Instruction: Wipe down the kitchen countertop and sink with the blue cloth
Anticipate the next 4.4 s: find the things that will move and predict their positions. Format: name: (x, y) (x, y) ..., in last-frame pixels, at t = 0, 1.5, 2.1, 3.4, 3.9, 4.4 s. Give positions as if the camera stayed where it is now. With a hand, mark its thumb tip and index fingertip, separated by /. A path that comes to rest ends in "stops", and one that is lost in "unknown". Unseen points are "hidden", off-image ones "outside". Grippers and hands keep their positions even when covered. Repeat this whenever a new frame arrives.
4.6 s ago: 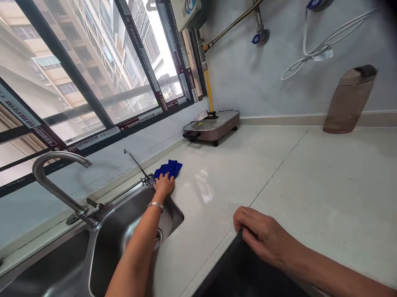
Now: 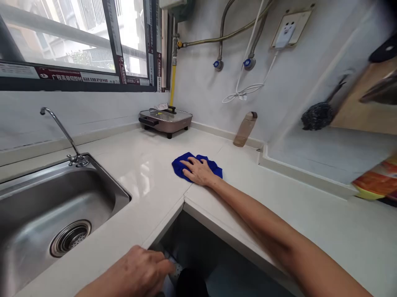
blue cloth: (196, 167) (317, 265) (215, 207) (344, 227) (256, 172) (206, 156)
right hand: (184, 170)/(182, 162) (304, 296)/(277, 254) (205, 225)/(192, 202) (326, 223)/(310, 207) (247, 171)/(243, 165) (195, 155)/(197, 150)

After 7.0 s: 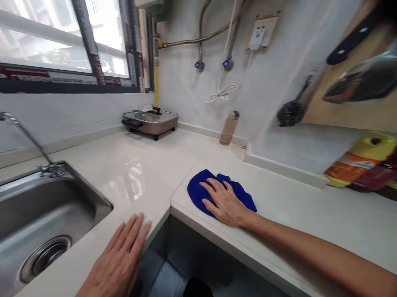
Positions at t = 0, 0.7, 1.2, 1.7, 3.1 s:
blue cloth: (219, 194) (128, 178) (150, 157) (189, 154) (168, 196)
left hand: (132, 254)/(152, 226) (132, 257)/(149, 226) (138, 252)/(149, 228) (130, 260)/(148, 228) (126, 276)/(151, 228)
right hand: (204, 200)/(201, 185) (112, 191)/(109, 180) (136, 158)/(138, 153) (177, 153)/(180, 149) (153, 208)/(148, 194)

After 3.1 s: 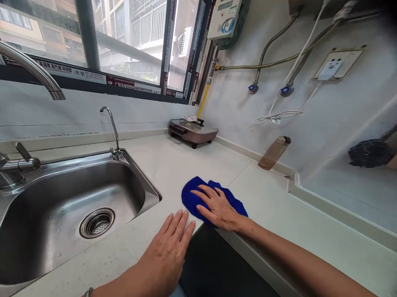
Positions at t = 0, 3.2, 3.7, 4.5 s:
blue cloth: (212, 200) (274, 189) (280, 218) (220, 195)
left hand: (171, 258)/(194, 225) (177, 236)/(202, 222) (171, 244)/(195, 222) (171, 258)/(195, 225)
right hand: (197, 207)/(191, 193) (260, 183)/(263, 179) (258, 213)/(256, 199) (205, 197)/(200, 185)

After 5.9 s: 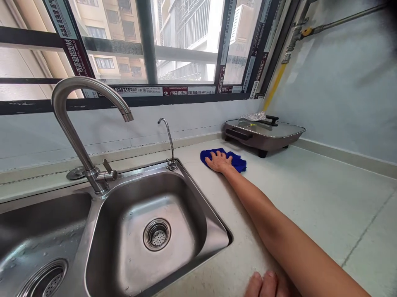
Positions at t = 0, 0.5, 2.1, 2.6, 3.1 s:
blue cloth: (222, 160) (200, 171) outside outside (300, 218)
right hand: (207, 158)/(212, 154) (185, 176)/(184, 165) outside unknown

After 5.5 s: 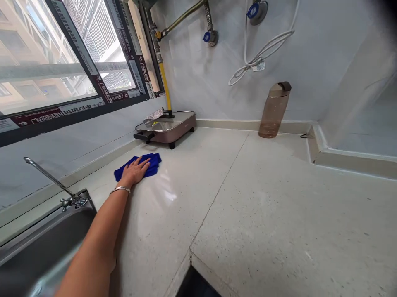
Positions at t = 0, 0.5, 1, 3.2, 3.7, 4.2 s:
blue cloth: (138, 167) (107, 186) (158, 193) (205, 154) (205, 178) (333, 274)
left hand: (150, 166)/(148, 160) (124, 182)/(117, 175) (174, 196)/(167, 182) (216, 158)/(212, 149) (220, 182)/(214, 169) outside/(331, 239)

